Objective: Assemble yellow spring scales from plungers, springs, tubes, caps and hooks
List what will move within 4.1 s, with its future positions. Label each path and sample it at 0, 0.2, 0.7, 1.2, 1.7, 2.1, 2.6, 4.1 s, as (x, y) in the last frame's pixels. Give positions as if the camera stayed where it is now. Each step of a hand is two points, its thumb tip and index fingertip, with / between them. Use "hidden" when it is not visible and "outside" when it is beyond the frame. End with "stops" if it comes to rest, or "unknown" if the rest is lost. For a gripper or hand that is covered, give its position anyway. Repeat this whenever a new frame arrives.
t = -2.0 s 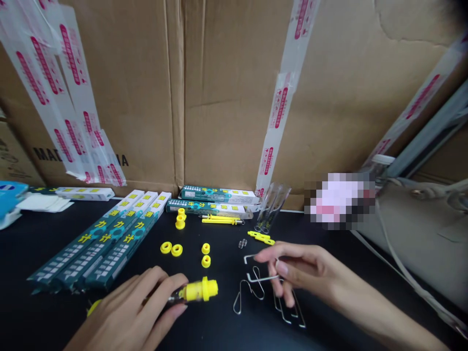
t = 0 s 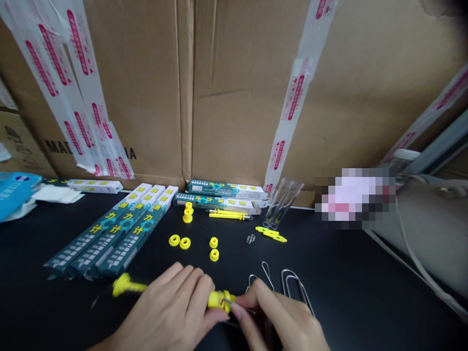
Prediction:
yellow spring scale with clear tube: (174, 293) (169, 307) (166, 315) (162, 318) (159, 325) (160, 323) (161, 321) (171, 314)
U-shaped metal wire handle: hidden (240, 308) (241, 303) (241, 297) (243, 294) (242, 293) (241, 292) (251, 303)
left hand: (225, 303)/(210, 302) (222, 312)/(211, 309) (195, 316)/(219, 310) (203, 310)/(218, 310) (205, 320)/(219, 314) (213, 317)/(219, 313) (207, 314)/(224, 304) (210, 336)/(219, 303)

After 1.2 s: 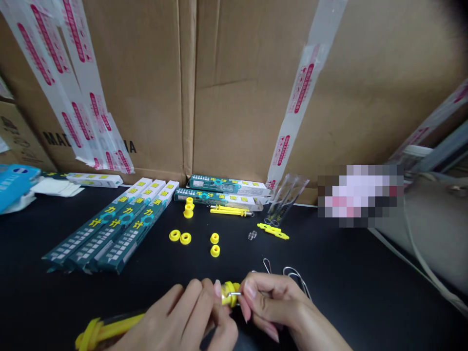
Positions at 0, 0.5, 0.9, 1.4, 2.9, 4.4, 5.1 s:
yellow spring scale with clear tube: (161, 315) (159, 321) (160, 319) (160, 318) (170, 310) (173, 303) (173, 308)
U-shaped metal wire handle: (243, 294) (244, 292) (244, 290) (242, 290) (252, 300) (246, 292) (253, 303)
left hand: (204, 308)/(219, 307) (205, 317)/(219, 311) (214, 314)/(219, 310) (208, 311)/(224, 301) (211, 335)/(220, 300) (223, 304)/(225, 290) (236, 309)/(234, 279)
right hand: (241, 280)/(246, 322) (239, 282)/(246, 316) (238, 274)/(246, 311) (236, 275)/(246, 315) (224, 310)/(222, 296) (225, 314)/(221, 282) (224, 337)/(231, 303)

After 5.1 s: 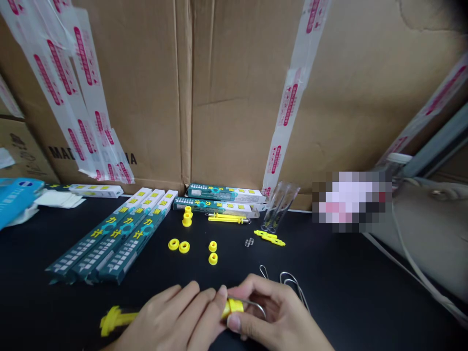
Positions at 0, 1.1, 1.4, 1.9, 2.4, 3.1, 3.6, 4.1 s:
yellow spring scale with clear tube: (173, 315) (218, 261) (220, 287) (224, 278) (223, 259) (218, 273) (231, 283) (236, 278)
U-shaped metal wire handle: (249, 308) (271, 260) (272, 262) (274, 266) (279, 255) (274, 265) (267, 278) (267, 270)
left hand: (232, 313)/(231, 285) (172, 270)/(178, 255) (153, 253)/(169, 255) (164, 292)/(179, 284) (145, 255)/(151, 263) (161, 272)/(174, 261) unknown
right hand: (221, 342)/(228, 309) (272, 252)/(267, 258) (271, 251)/(269, 260) (271, 251)/(271, 264) (276, 246)/(278, 257) (274, 253)/(271, 263) (278, 243)/(257, 242) (275, 285)/(252, 248)

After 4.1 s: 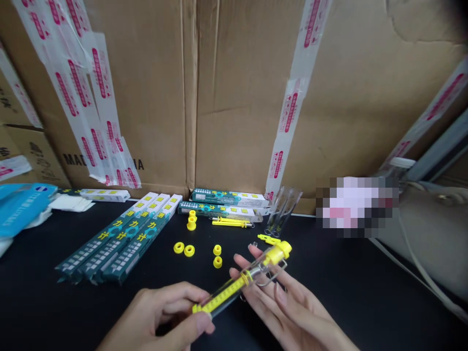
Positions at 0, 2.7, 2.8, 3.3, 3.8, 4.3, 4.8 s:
yellow spring scale with clear tube: (241, 281) (343, 231) (339, 232) (340, 235) (347, 236) (352, 239) (335, 243)
U-shaped metal wire handle: (271, 273) (375, 236) (372, 234) (373, 235) (385, 238) (393, 244) (372, 241)
long teal and white product box: (230, 197) (201, 286) (199, 282) (201, 281) (202, 280) (201, 278) (202, 283)
left hand: (219, 321)/(217, 316) (172, 294)/(171, 281) (170, 291)/(168, 280) (164, 297)/(167, 285) (157, 303)/(164, 282) stops
right hand: (279, 288)/(256, 252) (344, 219)/(333, 215) (342, 220)/(329, 217) (347, 226)/(331, 219) (348, 230)/(335, 222) (344, 237)/(334, 231) (330, 238)/(319, 233)

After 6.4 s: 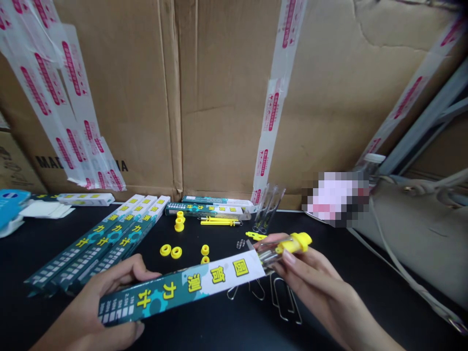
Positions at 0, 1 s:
yellow spring scale with clear tube: (252, 261) (242, 252)
long teal and white product box: (184, 286) (199, 258)
left hand: (140, 311)/(147, 285) (120, 243)/(154, 232)
right hand: (284, 246)/(269, 240) (275, 236)/(271, 233)

